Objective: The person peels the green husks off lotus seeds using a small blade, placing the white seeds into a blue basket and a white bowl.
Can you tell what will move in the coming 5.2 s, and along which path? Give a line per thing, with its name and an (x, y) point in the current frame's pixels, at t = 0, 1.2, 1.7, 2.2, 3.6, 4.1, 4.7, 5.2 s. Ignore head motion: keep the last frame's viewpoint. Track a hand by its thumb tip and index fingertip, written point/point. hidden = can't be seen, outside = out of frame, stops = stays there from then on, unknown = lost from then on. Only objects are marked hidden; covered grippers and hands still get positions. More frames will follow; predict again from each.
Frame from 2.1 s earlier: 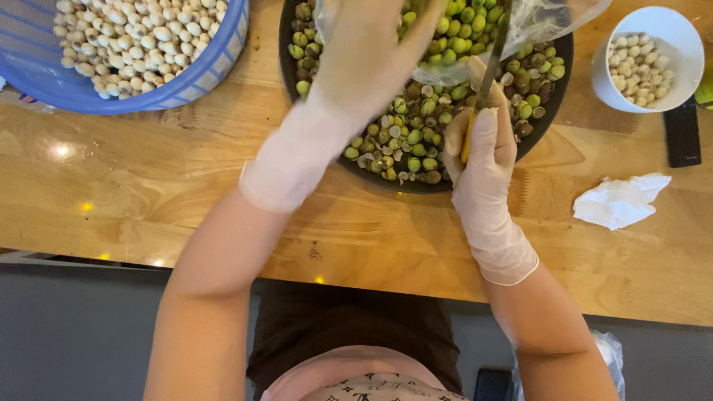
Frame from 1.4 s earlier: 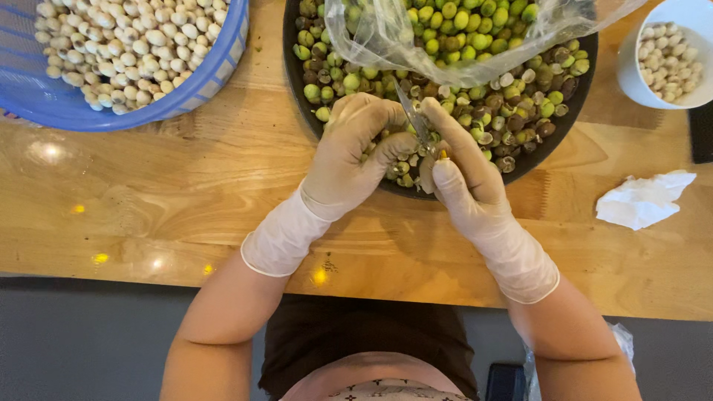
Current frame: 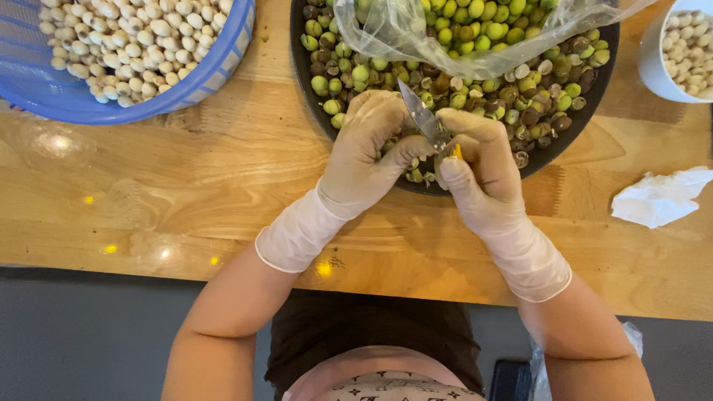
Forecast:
left hand: (433, 147)/(425, 126) (426, 136)/(415, 127) (433, 154)/(418, 126) (432, 139)/(430, 118) (432, 131)/(431, 113) (429, 131)/(419, 121) (429, 131)/(414, 119) (430, 142)/(422, 129)
right hand: (449, 165)/(450, 121) (448, 163)/(440, 113) (456, 159)/(447, 123) (461, 160)/(448, 116) (464, 156)/(446, 118) (450, 161)/(445, 106) (450, 165)/(445, 105) (468, 157)/(442, 121)

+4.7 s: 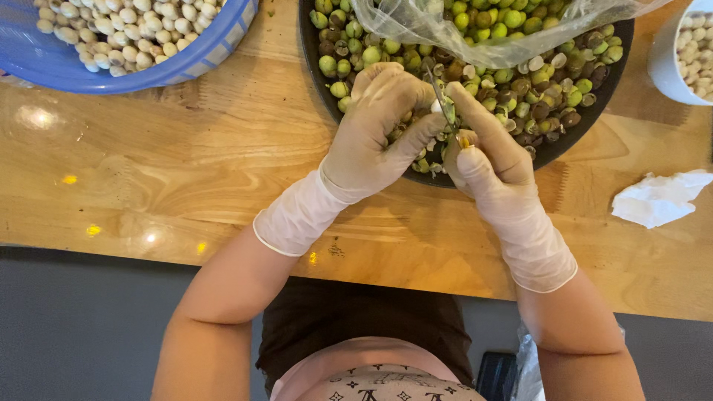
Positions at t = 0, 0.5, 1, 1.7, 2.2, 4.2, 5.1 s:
small knife with yellow handle: (448, 117) (462, 120) (459, 123) (453, 105) (489, 85) (528, 77) (460, 119)
lotus seed: (440, 107) (442, 116) (443, 107) (441, 97) (417, 66) hidden hidden
left hand: (444, 120)/(429, 107) (446, 131)/(437, 117) (446, 120)/(444, 102) (443, 110)/(445, 97) (418, 83)/(435, 55) outside (436, 113)/(432, 105)
right hand: (463, 156)/(459, 95) (483, 149)/(455, 110) (473, 151)/(458, 95) (469, 142)/(460, 90) (496, 122)/(502, 59) (546, 88)/(541, 42) (478, 148)/(463, 87)

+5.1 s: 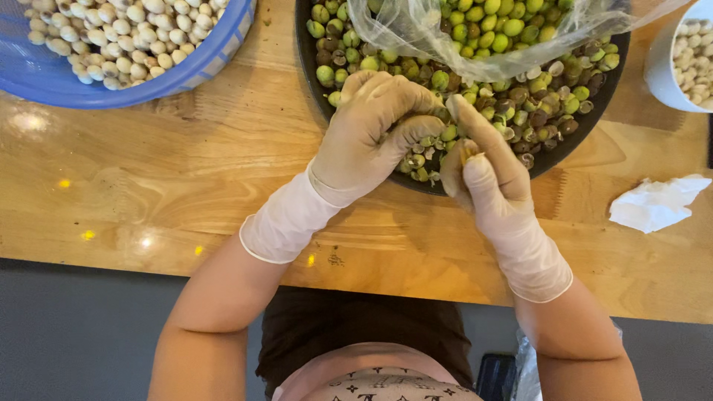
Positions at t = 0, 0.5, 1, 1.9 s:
small knife with yellow handle: (459, 131) (445, 135) (456, 127) (458, 106)
left hand: (435, 126)/(432, 118) (443, 131)/(427, 114) (447, 127)/(438, 109) (453, 122)/(447, 113)
right hand: (478, 160)/(461, 100) (459, 168)/(454, 108) (470, 159)/(454, 101) (472, 148)/(456, 106)

